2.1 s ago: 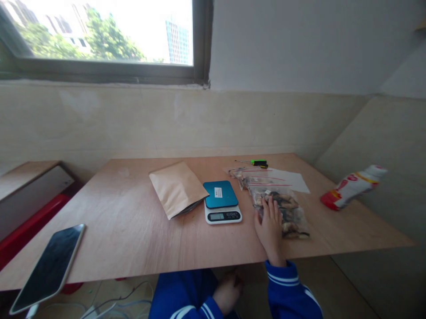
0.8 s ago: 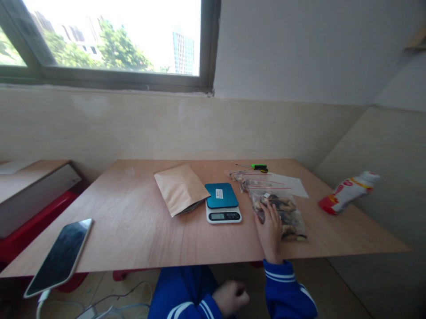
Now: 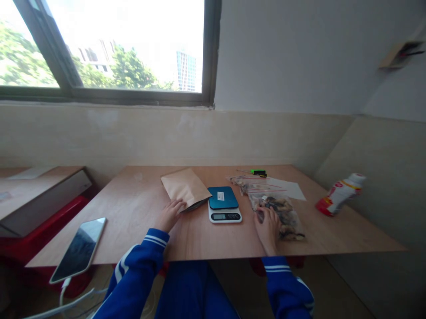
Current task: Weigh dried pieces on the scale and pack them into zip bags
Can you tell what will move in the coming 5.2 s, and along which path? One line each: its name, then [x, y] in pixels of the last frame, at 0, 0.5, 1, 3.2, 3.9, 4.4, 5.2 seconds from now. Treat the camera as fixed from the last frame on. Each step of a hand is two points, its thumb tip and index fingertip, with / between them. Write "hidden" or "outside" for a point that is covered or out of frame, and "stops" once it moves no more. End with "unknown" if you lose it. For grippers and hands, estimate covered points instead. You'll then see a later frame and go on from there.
brown paper pouch with red label: [186, 189] [179, 181] [184, 178] stops
clear zip bag: [276, 211] [276, 211] [273, 211] [198, 243] [185, 225] [185, 221] [181, 219]
left hand: [180, 213]/[186, 205] [163, 164]/[163, 163] [170, 169]/[165, 158] [194, 230]/[195, 234] [197, 223]/[197, 228] [199, 221]/[197, 234] [187, 220]/[189, 236]
right hand: [258, 214]/[258, 210] [257, 215]/[257, 210] [258, 213]/[262, 205] [205, 237]/[198, 238] [197, 229]/[195, 223] [199, 227]/[196, 231] [187, 226]/[186, 232]

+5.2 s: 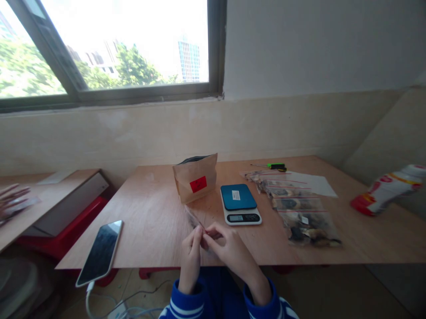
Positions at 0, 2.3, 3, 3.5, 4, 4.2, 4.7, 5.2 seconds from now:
clear zip bag: [196, 225] hidden [201, 212] [202, 211] [202, 212] [202, 212] hidden hidden
dark round dried piece: hidden hidden [201, 202] [202, 151] [192, 160] [193, 161] [199, 161] [198, 164]
right hand: [203, 235]/[202, 241] [196, 212]/[192, 211] [201, 205]/[196, 200] [200, 152]/[199, 143] [193, 160]/[190, 153] [194, 161]/[190, 158] [198, 162]/[196, 163] [200, 162]/[193, 166]

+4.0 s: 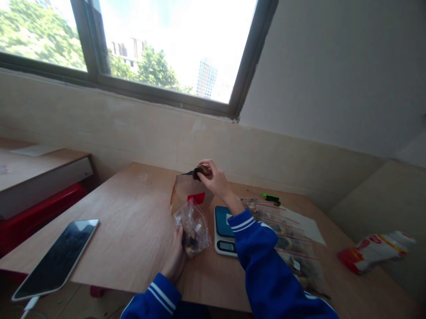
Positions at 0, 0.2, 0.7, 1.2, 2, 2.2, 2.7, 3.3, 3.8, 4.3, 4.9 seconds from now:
dark brown dried piece: hidden hidden hidden hidden hidden hidden hidden hidden [193, 232] [212, 184] hidden
right hand: [200, 174]/[198, 165] [201, 175]/[198, 171] [204, 176]/[202, 177] [206, 177]/[198, 179] [198, 175]/[199, 183] [208, 183]/[199, 184] [181, 235]/[180, 225] [188, 248]/[185, 239] [192, 242]/[187, 240] [210, 187]/[206, 179] [202, 176]/[200, 168]

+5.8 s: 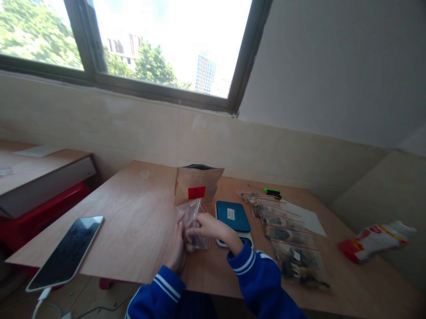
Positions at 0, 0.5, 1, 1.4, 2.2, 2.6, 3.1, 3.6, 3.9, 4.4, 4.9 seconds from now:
clear zip bag: [192, 226] [194, 227] [197, 228] [197, 227] [199, 229] [199, 228] [198, 229] [204, 229] [209, 231] [206, 232] [205, 231]
tan dried piece: hidden hidden [197, 227] [205, 209] [203, 167] hidden hidden hidden hidden hidden hidden
small brown and pale dried piece: hidden hidden hidden hidden hidden hidden hidden hidden hidden [192, 242] [199, 237]
left hand: [183, 220]/[186, 212] [187, 220]/[197, 218] [189, 222]/[196, 219] [188, 221]/[195, 220] [189, 223]/[195, 222] [187, 221]/[194, 219] [187, 221]/[194, 217] [184, 220]/[190, 213] [197, 228]/[199, 222] [195, 225]/[196, 219] [194, 225]/[196, 219]
right hand: [190, 232]/[191, 234] [193, 239]/[194, 239] [199, 237]/[191, 233] [208, 215]/[203, 205] [207, 167]/[198, 158] [217, 184]/[209, 183] [193, 243]/[188, 238] [199, 244]/[191, 235] [200, 256]/[189, 229] [195, 250]/[190, 241] [198, 245]/[193, 234]

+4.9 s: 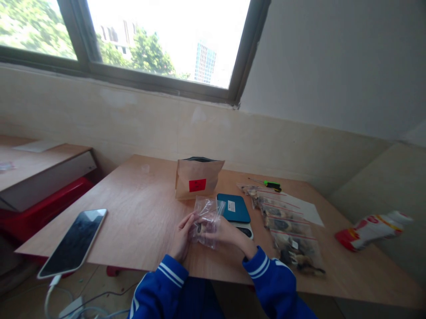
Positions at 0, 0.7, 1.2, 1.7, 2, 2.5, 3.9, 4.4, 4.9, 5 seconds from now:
clear zip bag: [206, 222] [201, 220] [203, 224] [202, 224] [194, 223] [195, 227] [153, 218] stops
clear zip bag with dark dried pieces: [297, 253] [297, 253] [297, 253] [297, 253] [297, 253] [297, 253] [300, 253] [307, 260] [266, 238] [225, 263]
small brown and pale dried piece: [201, 228] [227, 181] [212, 160] hidden hidden hidden hidden hidden hidden hidden
left hand: [196, 216]/[198, 211] [191, 214]/[192, 212] [193, 215]/[195, 214] [191, 213]/[193, 212] [181, 214]/[183, 211] [182, 220]/[181, 217] [100, 225]/[68, 232] [103, 222]/[65, 229] [197, 241]/[206, 247] [196, 241]/[212, 255]
right hand: [201, 236]/[195, 225] [227, 187]/[226, 179] [203, 159]/[205, 160] [205, 162]/[203, 159] [215, 173]/[215, 167] [206, 200]/[206, 201] [283, 243]/[296, 238] [292, 248]/[293, 246] [262, 255]/[260, 245] [237, 267]/[226, 264]

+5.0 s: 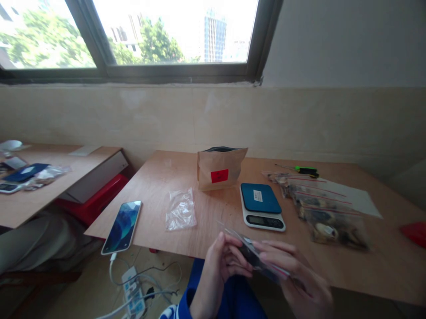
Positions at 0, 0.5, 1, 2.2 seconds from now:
clear zip bag with dark dried pieces: [258, 258] [229, 245] [222, 241] [232, 228]
left hand: [225, 234]/[242, 248] [228, 238]/[229, 245] [227, 240]/[224, 257] [214, 221]/[218, 217]
right hand: [273, 263]/[260, 259] [240, 284]/[235, 261] [232, 255]/[230, 255] [246, 211]/[242, 211]

